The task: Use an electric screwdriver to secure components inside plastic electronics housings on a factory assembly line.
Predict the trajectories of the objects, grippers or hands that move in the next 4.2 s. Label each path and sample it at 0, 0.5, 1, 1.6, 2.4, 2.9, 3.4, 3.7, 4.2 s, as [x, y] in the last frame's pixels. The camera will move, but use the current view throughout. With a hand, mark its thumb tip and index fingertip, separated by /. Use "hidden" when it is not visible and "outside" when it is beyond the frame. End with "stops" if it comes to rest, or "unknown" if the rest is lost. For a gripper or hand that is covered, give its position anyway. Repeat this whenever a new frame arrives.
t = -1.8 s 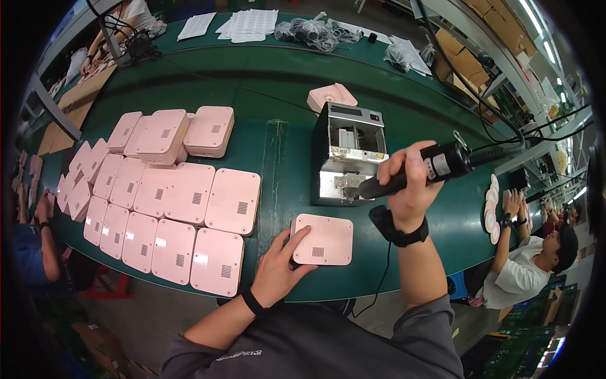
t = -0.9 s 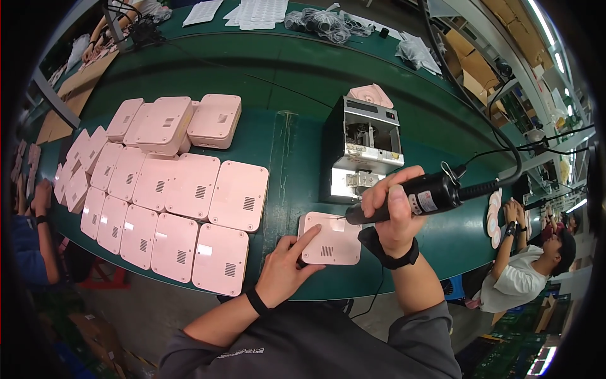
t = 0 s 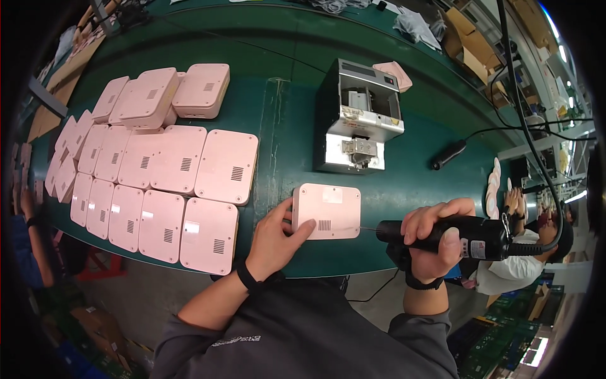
black electric screwdriver: [453, 237] [439, 240] [461, 159] [429, 225] [456, 163] [409, 172] [379, 153] [382, 148] [359, 166]
pink plastic housing: [328, 211] [326, 213] [322, 200] stops
left hand: [312, 224]/[296, 201] [311, 225]/[294, 201] [301, 211]/[289, 192] [301, 209]/[294, 197] [302, 208]/[298, 203] [307, 206]/[302, 207] [310, 207]/[302, 209] stops
right hand: [452, 231]/[447, 209] [432, 238]/[429, 220] [455, 141]/[450, 130] [421, 227]/[417, 197] [451, 143]/[445, 131] [413, 165]/[396, 137] [387, 140]/[369, 123] [394, 127]/[375, 115] [343, 161]/[345, 138]

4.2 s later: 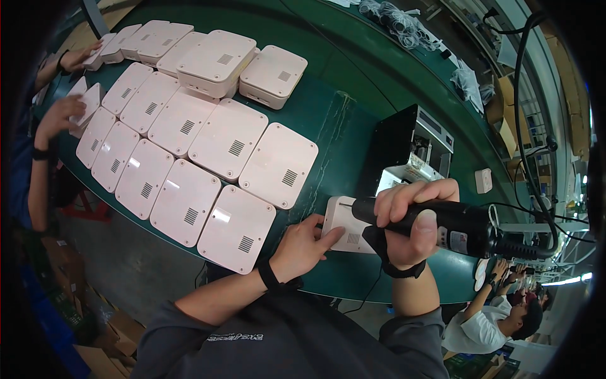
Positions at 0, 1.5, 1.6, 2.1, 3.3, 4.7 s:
black electric screwdriver: [434, 223] [445, 300] [433, 299] [411, 291] [459, 288] [460, 288]
pink plastic housing: [351, 226] [359, 225] [357, 225] [357, 225] [356, 191] [394, 104]
pink plastic housing: [278, 165] [278, 165] [278, 165] [278, 165] [278, 165] [334, 229]
left hand: [343, 232]/[328, 228] [340, 224]/[329, 227] [341, 226]/[329, 228] [342, 227]/[329, 228] [303, 207]/[293, 167] [300, 251]/[337, 240]
right hand: [427, 216]/[425, 192] [457, 306]/[455, 266] [432, 318]/[439, 269] [396, 304]/[411, 264] [469, 281]/[469, 271] [462, 272]/[468, 264]

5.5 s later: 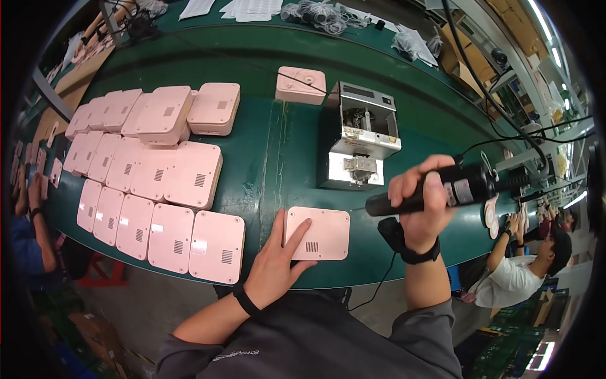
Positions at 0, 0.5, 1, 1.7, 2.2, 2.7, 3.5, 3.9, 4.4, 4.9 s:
black electric screwdriver: [436, 191] [417, 205] [443, 174] [408, 180] [426, 177] [432, 177] [378, 182] [448, 163] [436, 209] [419, 211]
pink plastic housing: [317, 233] [318, 233] [323, 228] [325, 226] [326, 225] [337, 224] [334, 223] [318, 214] stops
right hand: [426, 171]/[424, 163] [406, 199]/[406, 188] [435, 155]/[434, 146] [394, 171]/[392, 160] [418, 163]/[415, 153] [424, 159]/[419, 148] [345, 181]/[355, 162] [437, 143]/[435, 133] [428, 196]/[426, 183] [405, 207]/[407, 192]

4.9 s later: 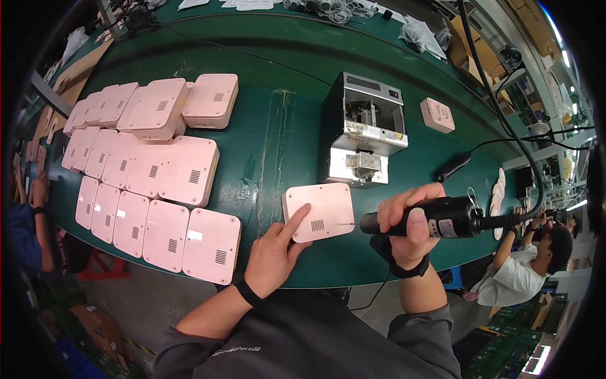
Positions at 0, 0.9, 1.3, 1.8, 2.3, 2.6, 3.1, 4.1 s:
black electric screwdriver: [426, 219] [431, 239] [411, 252] [429, 222] [435, 196] [384, 275] [351, 273] [413, 260]
pink plastic housing: [319, 211] [313, 220] [312, 219] [312, 219] [308, 222] [301, 221] [295, 221] [276, 122]
left hand: [307, 244]/[307, 206] [302, 218]/[301, 222] [301, 218]/[302, 225] [301, 217]/[301, 224] [303, 218]/[302, 225] [305, 218]/[304, 225] [308, 220]/[304, 225] [271, 136]/[269, 115]
right hand: [412, 214]/[414, 197] [433, 232]/[425, 205] [401, 257]/[403, 225] [424, 217]/[422, 193] [435, 179]/[425, 165] [372, 300]/[383, 241] [324, 301]/[343, 248] [396, 242]/[412, 238]

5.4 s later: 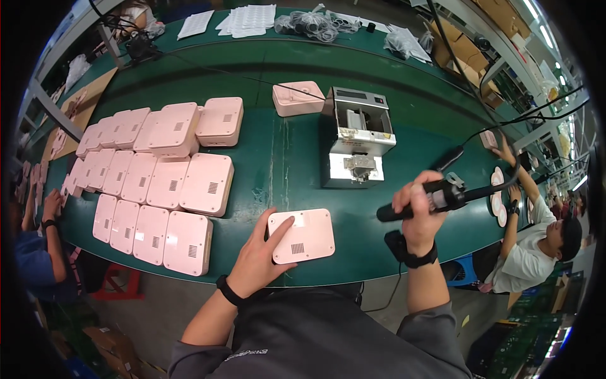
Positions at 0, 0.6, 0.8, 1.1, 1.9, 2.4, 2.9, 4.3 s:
black electric screwdriver: [426, 201] [426, 160] [428, 175] [440, 189] [439, 213] [437, 198] [420, 188] [395, 170]
pink plastic housing: [301, 236] [331, 222] [330, 222] [331, 221] [333, 220] [332, 222] [330, 224] hidden
left hand: [294, 266]/[294, 220] [318, 250]/[328, 205] [318, 250]/[328, 204] [325, 241]/[326, 201] [337, 235]/[338, 230] [326, 249]/[325, 202] [313, 250]/[324, 209] unknown
right hand: [413, 187]/[418, 181] [409, 145]/[409, 142] [414, 162]/[413, 156] [453, 175]/[436, 166] [455, 213]/[434, 193] [430, 190]/[428, 178] [411, 177]/[412, 171] [372, 162]/[376, 158]

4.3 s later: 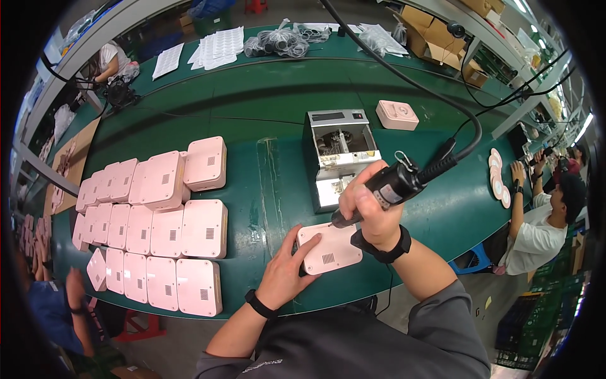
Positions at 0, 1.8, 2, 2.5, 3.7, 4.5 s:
black electric screwdriver: [382, 192] [353, 202] [348, 199] [410, 161] [414, 205] [376, 252]
pink plastic housing: hidden [335, 243] [336, 241] [312, 238] stops
right hand: [356, 189]/[360, 183] [315, 206]/[327, 194] [321, 201]/[328, 191] [397, 145]/[397, 141] [399, 194]/[398, 185] [363, 258]/[364, 228]

